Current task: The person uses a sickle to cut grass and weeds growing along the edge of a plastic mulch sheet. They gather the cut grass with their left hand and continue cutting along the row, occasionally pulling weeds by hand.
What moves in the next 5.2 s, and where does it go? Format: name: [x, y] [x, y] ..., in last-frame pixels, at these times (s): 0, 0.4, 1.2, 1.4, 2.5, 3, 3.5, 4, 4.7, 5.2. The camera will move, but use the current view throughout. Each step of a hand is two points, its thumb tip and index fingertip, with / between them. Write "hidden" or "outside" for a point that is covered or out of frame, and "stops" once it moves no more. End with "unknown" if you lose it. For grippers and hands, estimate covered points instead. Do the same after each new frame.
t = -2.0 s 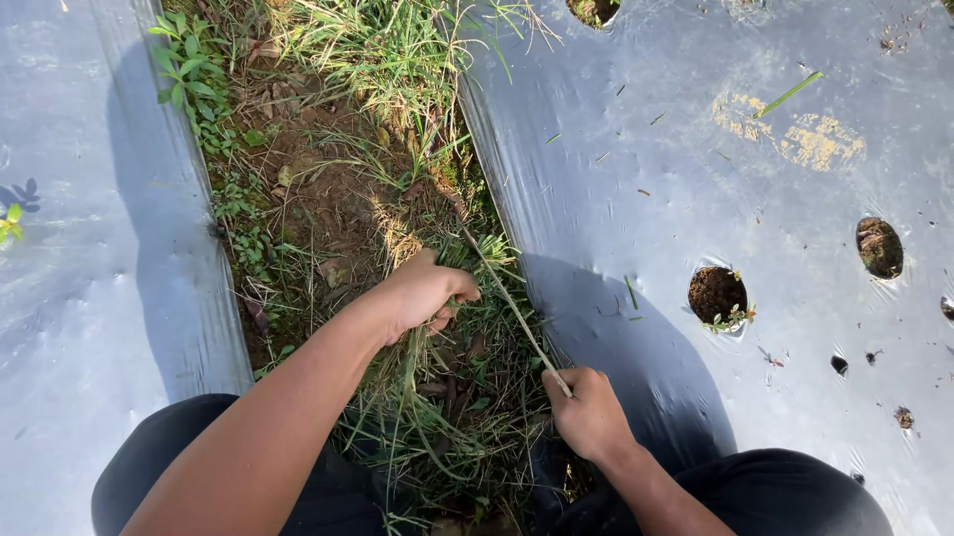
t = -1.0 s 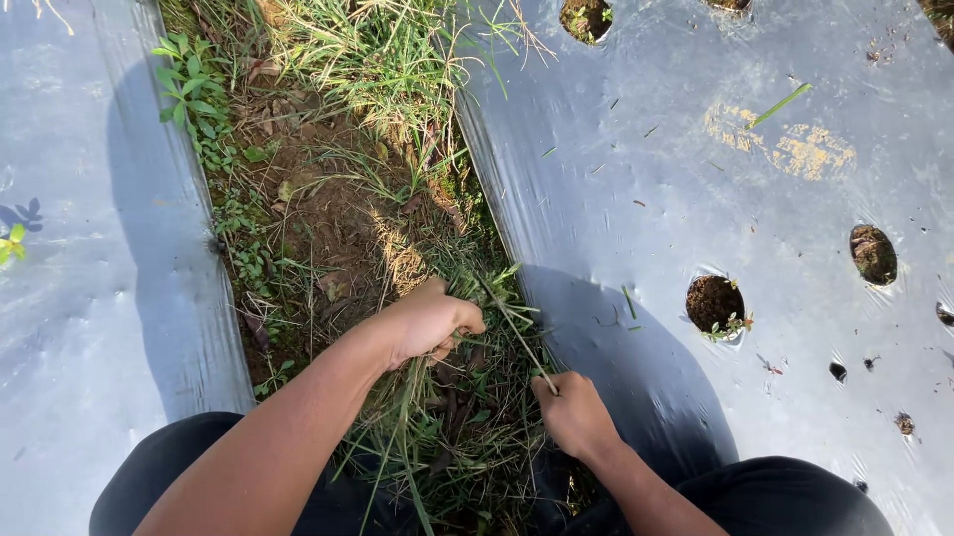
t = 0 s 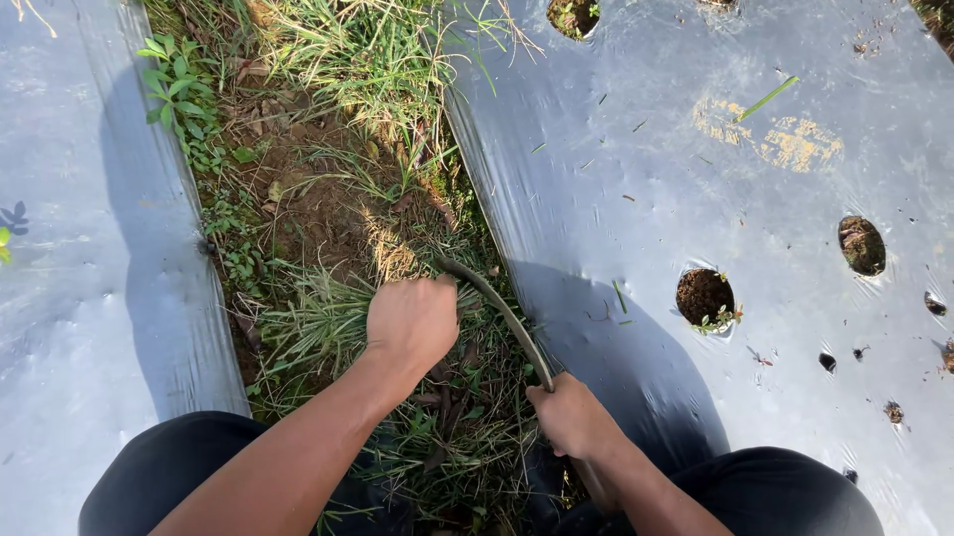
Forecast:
curved sickle with wooden handle: [525, 339] [527, 343] [542, 337] [536, 342] [524, 342] [498, 362] [497, 358] [575, 303] [552, 309] [513, 339]
bunch of cut grass: [380, 316] [366, 307] [378, 280] [383, 285] [414, 314] [392, 314] [392, 313] [463, 408] [431, 346] [395, 316]
left hand: [428, 304]/[436, 310] [411, 291]/[419, 304] [429, 273]/[441, 283] [434, 276]/[447, 281] [464, 305]/[458, 309] [441, 297]/[444, 315] [447, 309]/[445, 296] [512, 408]/[518, 413] [491, 349]/[478, 351] [464, 303]/[437, 305]
right hand: [530, 390]/[554, 413] [536, 386]/[565, 420] [525, 380]/[551, 428] [520, 382]/[545, 435] [543, 383]/[568, 416] [555, 410]/[560, 417] [555, 399]/[563, 405] [526, 368]/[535, 370] [556, 346]/[562, 366] [529, 378]/[559, 404]

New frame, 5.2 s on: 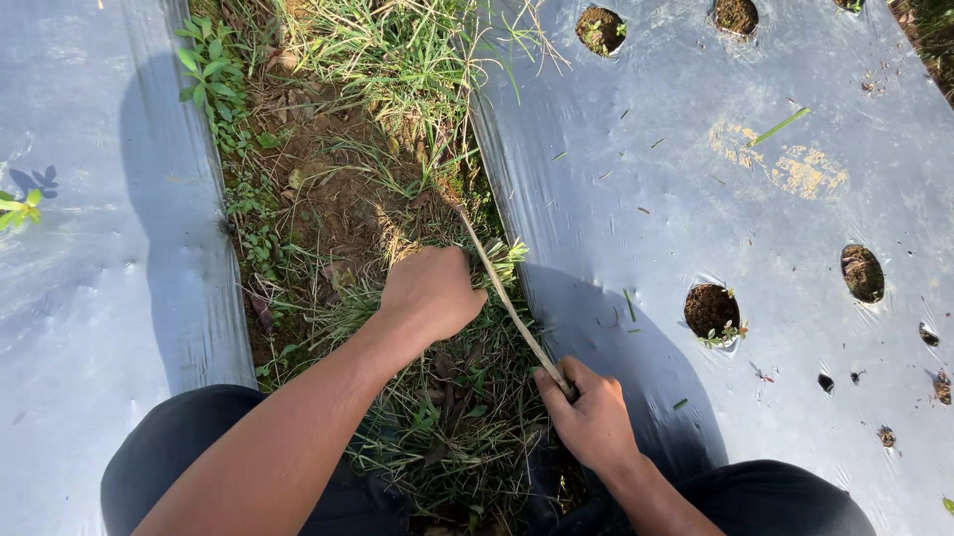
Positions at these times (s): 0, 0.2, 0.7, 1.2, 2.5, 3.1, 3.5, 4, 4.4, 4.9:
curved sickle with wooden handle: [526, 333] [507, 343] [523, 347] [539, 343] [545, 329] [531, 351] [532, 339] [545, 338] [537, 338] [572, 332]
bunch of cut grass: [414, 302] [417, 305] [406, 292] [412, 298] [418, 310] [423, 331] [427, 327] [425, 320] [428, 336] [433, 337]
left hand: [483, 294]/[455, 294] [472, 296]/[462, 310] [462, 281]/[445, 295] [462, 287]/[457, 293] [483, 283]/[458, 299] [486, 322]/[464, 335] [492, 316]/[467, 321] [479, 293]/[455, 260] [486, 321]/[469, 286] [498, 320]/[482, 325]
right hand: [540, 373]/[567, 400] [544, 379]/[560, 396] [557, 390]/[574, 415] [567, 386]/[584, 405] [558, 378]/[586, 406] [543, 381]/[564, 407] [541, 379]/[565, 399] [550, 373]/[577, 405] [542, 376]/[566, 402] [550, 367]/[567, 398]

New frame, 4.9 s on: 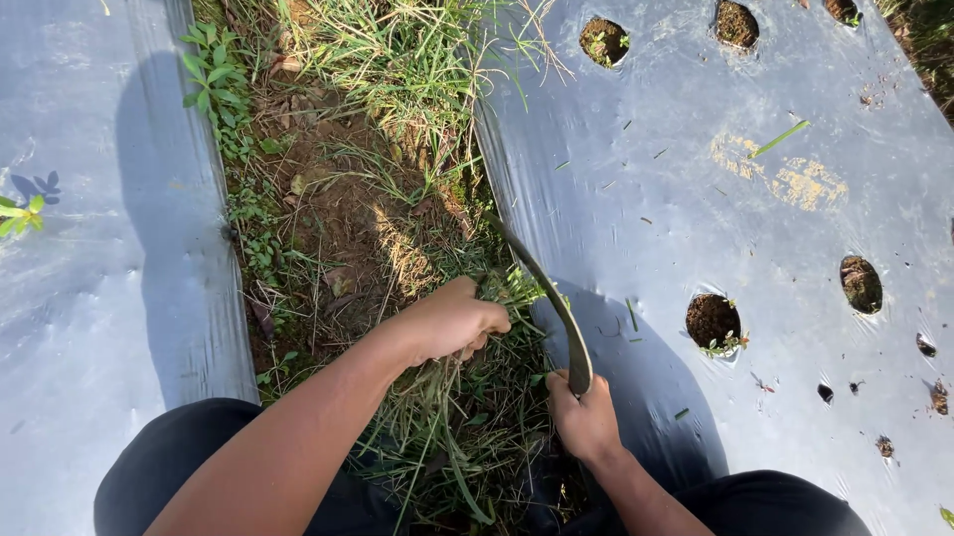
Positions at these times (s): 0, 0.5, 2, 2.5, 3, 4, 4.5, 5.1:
curved sickle with wooden handle: [575, 342] [548, 351] [538, 357] [530, 353] [536, 362] [583, 334] [613, 316] [548, 354]
bunch of cut grass: [438, 348] [429, 335] [408, 292] [404, 294] [402, 290] [398, 295] [433, 336] [442, 340]
left hand: [504, 332]/[488, 337] [492, 299]/[470, 327] [470, 300]/[448, 302] [438, 274]/[449, 287] [433, 283]/[441, 295] [464, 296]/[443, 287] [483, 309]/[460, 307] [493, 317]/[478, 311]
right hand: [553, 377]/[570, 409] [556, 379]/[580, 411] [555, 388]/[578, 414] [571, 397]/[580, 425] [572, 403]/[592, 441] [571, 379]/[587, 412] [573, 376]/[599, 416] [546, 389]/[567, 421]

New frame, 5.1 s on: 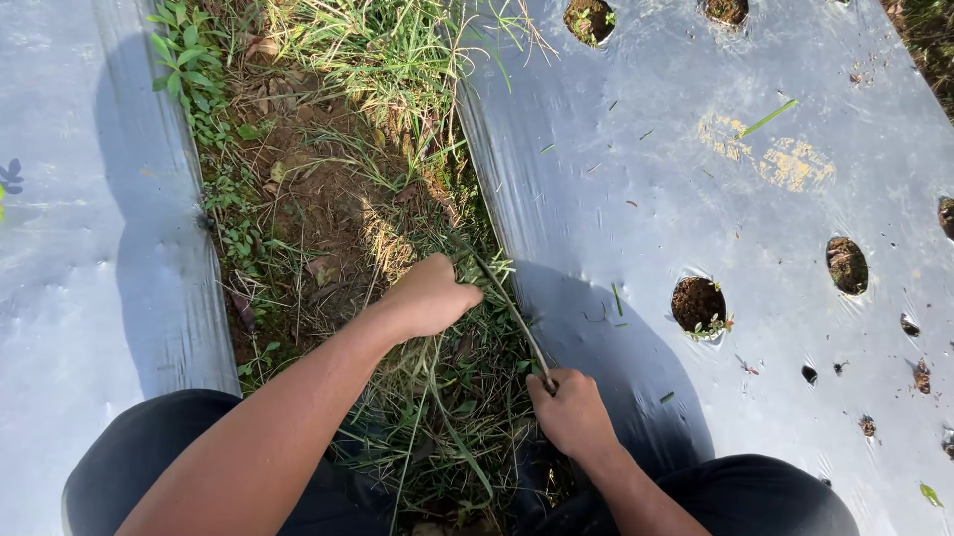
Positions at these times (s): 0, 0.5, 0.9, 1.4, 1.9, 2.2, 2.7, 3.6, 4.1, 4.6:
curved sickle with wooden handle: [531, 339] [536, 334] [587, 293] [550, 317] [584, 297] [559, 303] [559, 322] [517, 335] [547, 326] [524, 338]
bunch of cut grass: [420, 328] [429, 332] [429, 355] [457, 416] [462, 394] [449, 394] [405, 300] [401, 299] [409, 295] [398, 293]
left hand: [472, 303]/[455, 297] [482, 305]/[456, 298] [499, 335]/[469, 334] [515, 433]/[505, 422] [528, 397]/[516, 365] [503, 389]/[496, 369] [452, 294]/[437, 290] [462, 289]/[432, 295] [471, 286]/[446, 286] [446, 278]/[431, 280]
right hand: [530, 375]/[551, 406] [532, 370]/[556, 395] [550, 346]/[562, 373] [508, 383]/[519, 369] [543, 350]/[547, 366] [532, 349]/[536, 372] [559, 369]/[579, 404] [541, 377]/[565, 407] [547, 371]/[585, 414] [547, 382]/[564, 413]

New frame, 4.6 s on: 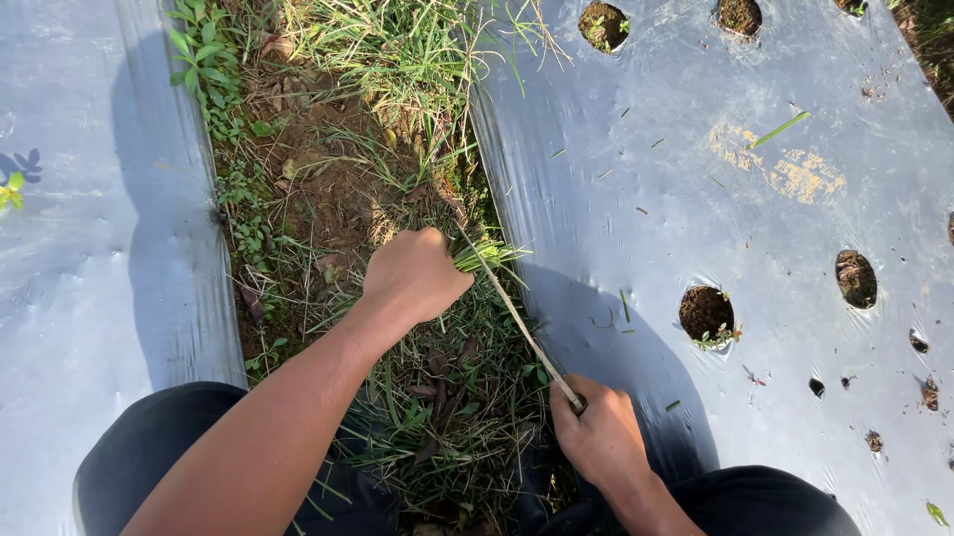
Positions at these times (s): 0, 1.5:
curved sickle with wooden handle: [532, 341] [509, 342]
bunch of cut grass: [410, 292] [390, 286]
left hand: [457, 278]/[442, 280] [453, 269]/[415, 254]

